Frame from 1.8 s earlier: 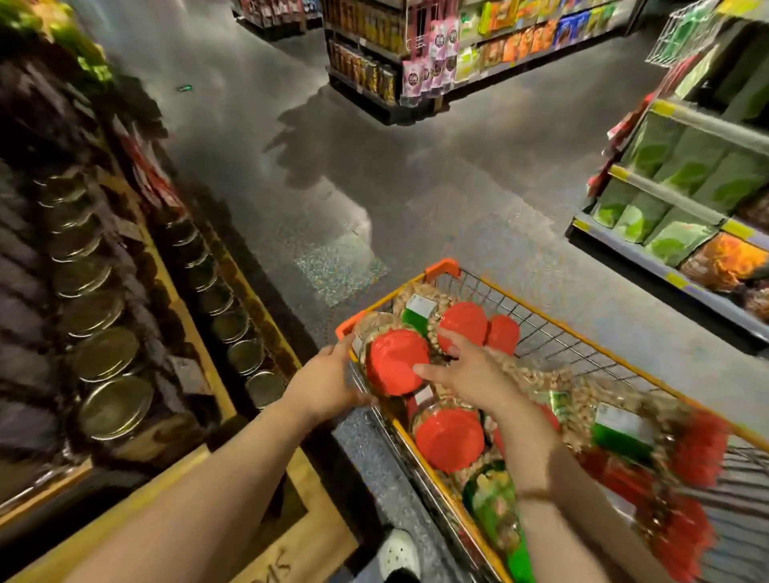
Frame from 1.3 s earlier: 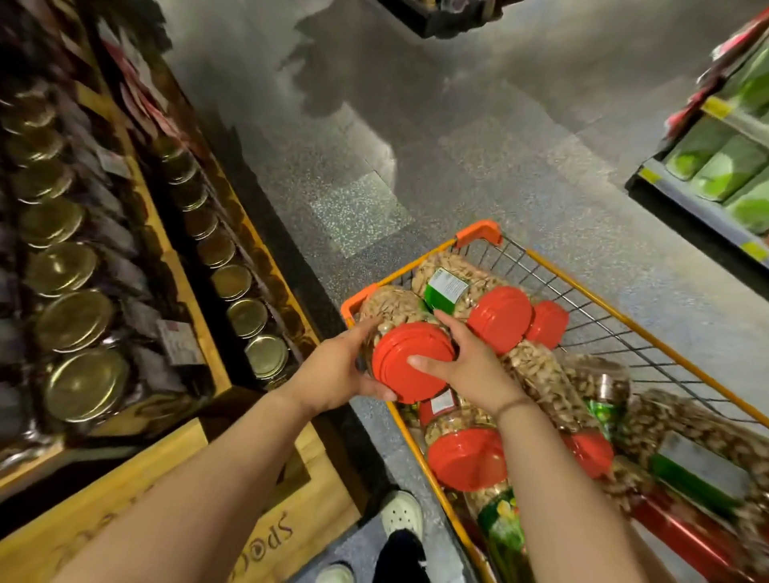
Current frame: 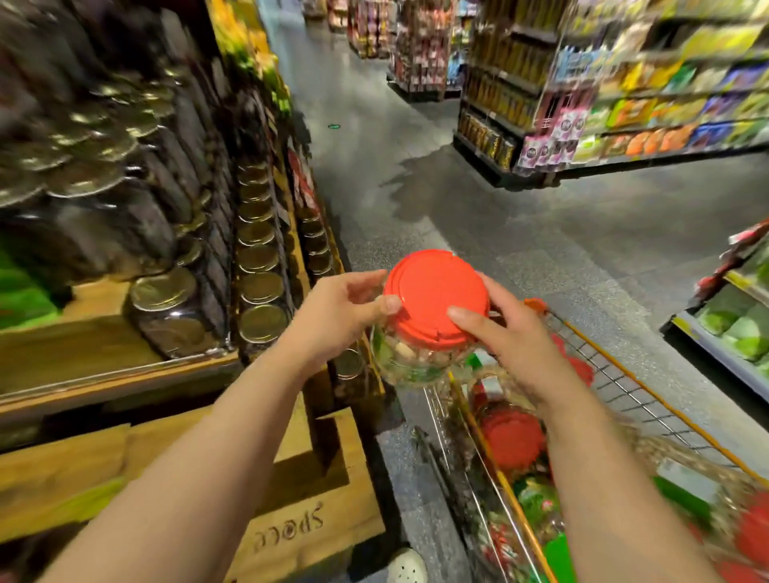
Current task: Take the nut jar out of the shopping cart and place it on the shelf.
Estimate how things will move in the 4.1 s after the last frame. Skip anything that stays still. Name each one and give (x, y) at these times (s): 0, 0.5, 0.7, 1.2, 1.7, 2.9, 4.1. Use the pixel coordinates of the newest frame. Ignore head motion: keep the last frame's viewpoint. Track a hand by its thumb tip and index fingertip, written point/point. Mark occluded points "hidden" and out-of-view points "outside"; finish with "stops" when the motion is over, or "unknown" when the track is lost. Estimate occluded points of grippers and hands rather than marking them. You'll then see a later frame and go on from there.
red-lidded nut jar with green label: (429, 316) hidden hidden outside outside outside outside
left hand: (406, 307)/(396, 276) outside outside outside outside outside outside
right hand: (445, 315)/(452, 271) outside outside outside outside outside/(42, 575) outside/(26, 569)

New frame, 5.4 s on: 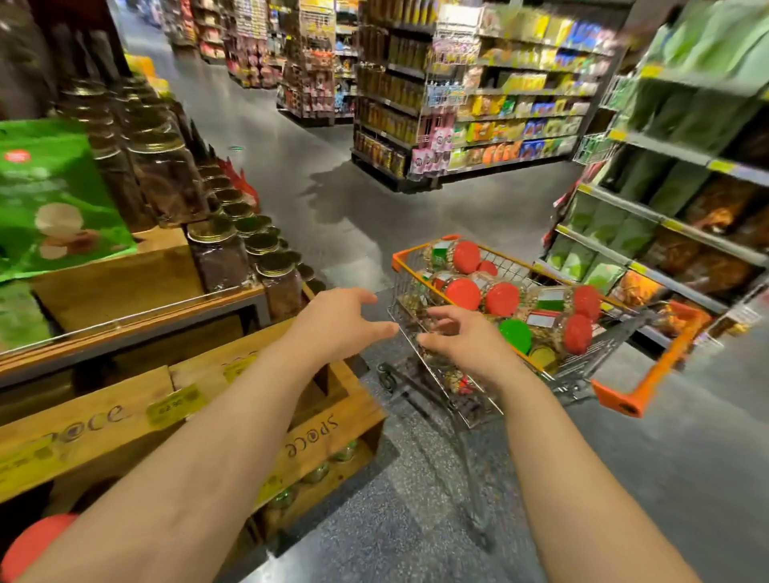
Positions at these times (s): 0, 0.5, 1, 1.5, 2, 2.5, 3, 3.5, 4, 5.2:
red-lidded pistachio jar with green label: (454, 256) (454, 256) (454, 256) (454, 256) (456, 256) (455, 264) (466, 253) (481, 218) (488, 194) (213, 327)
left hand: (402, 322)/(376, 293) (497, 279)/(472, 257) (471, 236)/(459, 214) (454, 235)/(452, 215) (445, 254)/(449, 232) (448, 265)/(453, 242) (458, 253)/(463, 231) (473, 220)/(473, 198) (491, 200)/(494, 165) (218, 343)/(154, 289)
right hand: (413, 337)/(423, 311) (524, 303)/(532, 284) (505, 246)/(516, 236) (485, 234)/(496, 229) (472, 246)/(481, 246) (464, 249)/(475, 248) (473, 233)/(483, 232) (489, 194)/(500, 192) (509, 160)/(518, 153) (202, 262)/(205, 233)

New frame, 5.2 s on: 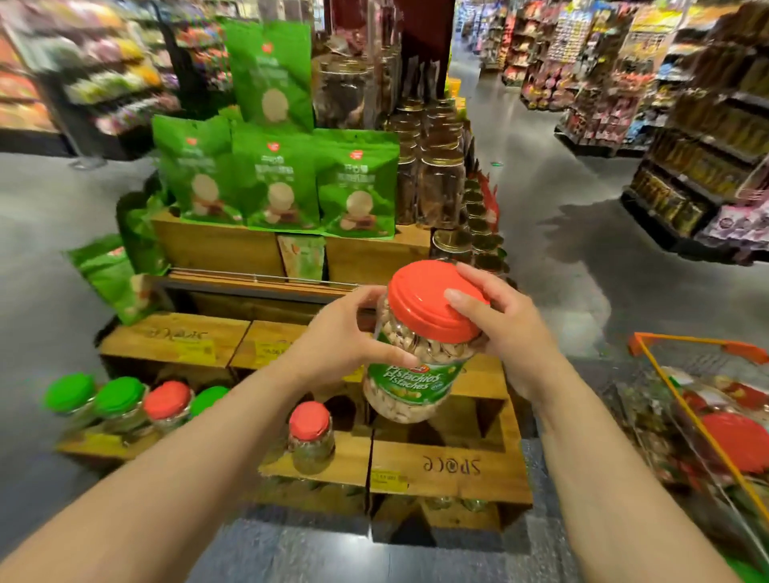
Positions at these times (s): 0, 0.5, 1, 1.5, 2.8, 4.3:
red-lidded pistachio jar with green label: (423, 340) (318, 340) (343, 371) (348, 401) (357, 428) (358, 439)
left hand: (425, 366)/(397, 290) (304, 367)/(302, 304) (332, 406)/(320, 347) (340, 434)/(322, 389) (352, 453)/(340, 424) (338, 441)/(327, 424)
right hand: (445, 289)/(455, 259) (315, 307)/(348, 291) (336, 360)/(360, 347) (342, 392)/(356, 377) (354, 417)/(363, 405) (352, 425)/(368, 410)

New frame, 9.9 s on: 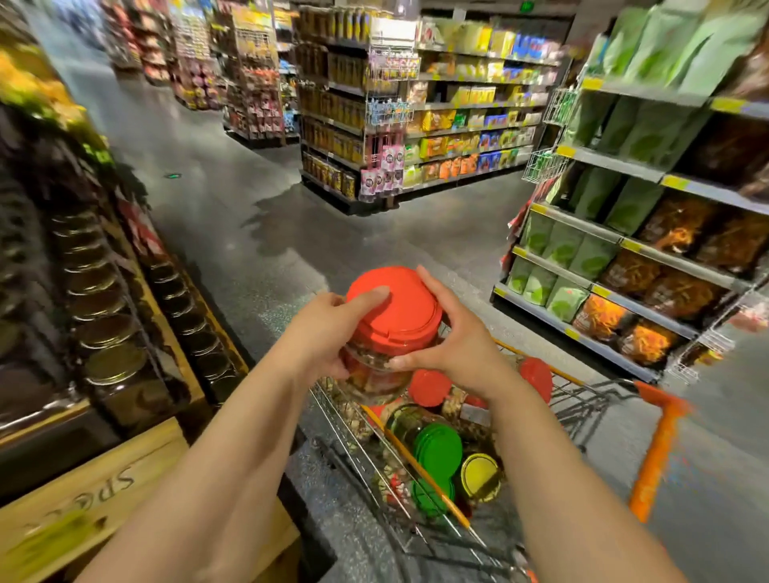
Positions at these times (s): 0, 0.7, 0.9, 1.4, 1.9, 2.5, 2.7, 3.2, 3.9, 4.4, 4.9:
red-lidded nut jar with red label: (388, 329) (215, 521) outside outside outside outside outside outside outside outside outside
left hand: (385, 287)/(358, 304) (110, 496)/(127, 498) outside outside outside outside outside outside outside outside outside
right hand: (390, 373)/(413, 268) outside/(246, 389) outside/(20, 494) outside outside outside/(56, 576) outside outside/(94, 580) outside outside outside/(75, 580)

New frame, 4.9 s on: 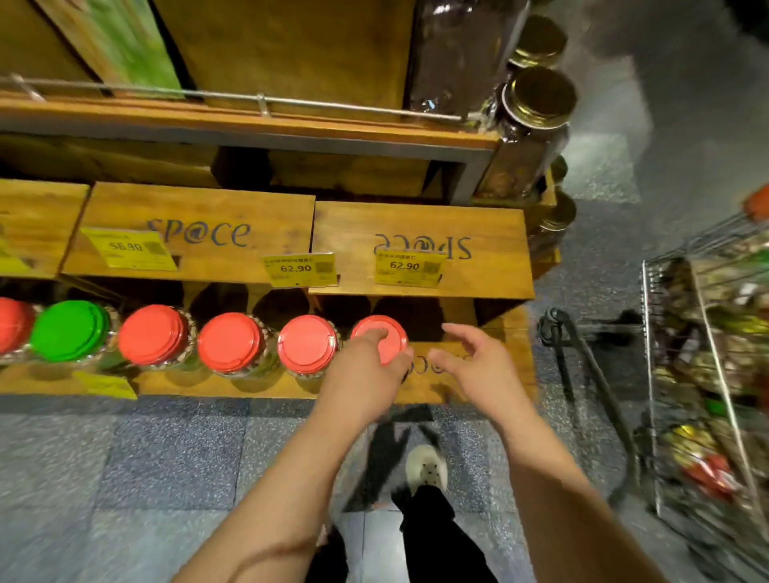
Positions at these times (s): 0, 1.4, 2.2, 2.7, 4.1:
left hand: (409, 346)/(385, 326) outside outside outside outside
right hand: (428, 351)/(441, 326) outside outside outside outside

